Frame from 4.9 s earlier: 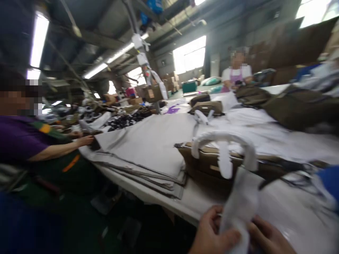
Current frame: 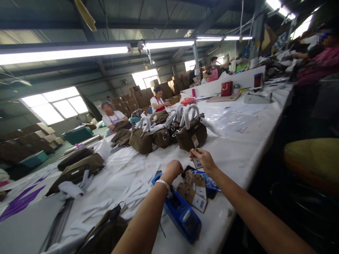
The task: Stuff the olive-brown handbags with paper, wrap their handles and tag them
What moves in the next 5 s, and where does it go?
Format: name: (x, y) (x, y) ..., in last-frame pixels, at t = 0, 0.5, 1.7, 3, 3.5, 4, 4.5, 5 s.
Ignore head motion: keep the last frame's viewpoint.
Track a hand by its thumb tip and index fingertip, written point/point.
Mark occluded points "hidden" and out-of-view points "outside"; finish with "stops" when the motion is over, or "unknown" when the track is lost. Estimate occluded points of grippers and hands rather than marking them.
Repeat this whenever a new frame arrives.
olive-brown handbag with wrapped handles: (103, 238) (103, 238) (103, 238) outside outside outside outside outside
brown hang tag with white label: (197, 162) (193, 161) hidden hidden hidden hidden outside outside

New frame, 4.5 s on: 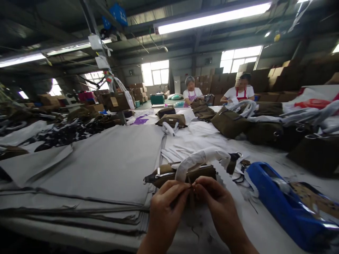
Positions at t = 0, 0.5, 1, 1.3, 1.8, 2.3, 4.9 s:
olive-brown handbag with wrapped handles: (193, 178) (191, 178) (193, 178) (193, 179) (196, 179) (197, 180) (199, 198)
left hand: (187, 191)/(193, 188) (187, 193)/(193, 190) (184, 194)/(190, 192) (184, 196)/(190, 195) (182, 195)/(188, 194) (181, 195)/(186, 195) (168, 180)/(160, 171)
right hand: (196, 187)/(196, 184) (197, 188)/(195, 186) (194, 190)/(191, 185) (193, 191)/(191, 185) (190, 192)/(190, 187) (188, 193)/(189, 191) (204, 160)/(195, 162)

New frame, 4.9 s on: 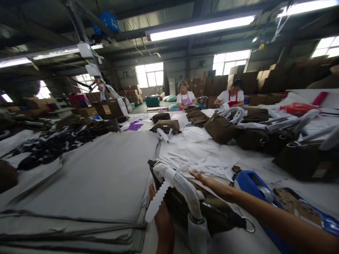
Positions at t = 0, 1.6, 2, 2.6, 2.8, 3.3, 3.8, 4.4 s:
olive-brown handbag with wrapped handles: (193, 205) hidden (269, 115) stops
olive-brown handbag with wrapped handles: (166, 127) (166, 127) (166, 127) (169, 121) (171, 120) (184, 193) (210, 202) (201, 203)

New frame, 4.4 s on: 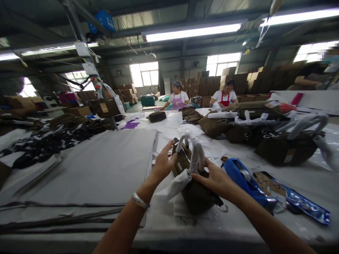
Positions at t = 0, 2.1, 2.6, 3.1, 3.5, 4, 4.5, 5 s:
olive-brown handbag with wrapped handles: (194, 183) hidden hidden (181, 177) (179, 182) (174, 182) (179, 180) (176, 178)
brown hang tag with white label: hidden (261, 184) (280, 176) (263, 171) (183, 181) (184, 184) (171, 188) (174, 186)
right hand: (193, 173)/(196, 157) (263, 185)/(264, 185) (274, 161)/(271, 162) (262, 156)/(259, 153) (184, 168)/(179, 167) (183, 171)/(180, 170) (180, 177)/(178, 178) (179, 177)/(178, 179)

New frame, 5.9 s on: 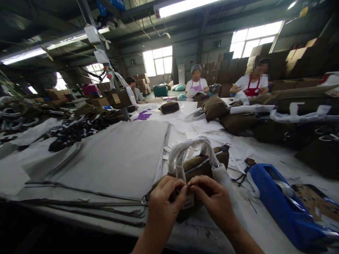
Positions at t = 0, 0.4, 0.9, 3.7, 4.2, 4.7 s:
olive-brown handbag with wrapped handles: (191, 183) (191, 182) (190, 182) outside outside outside
brown hang tag with white label: (188, 198) (189, 199) (190, 201) hidden hidden outside
right hand: (191, 186)/(190, 185) (191, 186)/(190, 189) (193, 186)/(188, 187) outside unknown

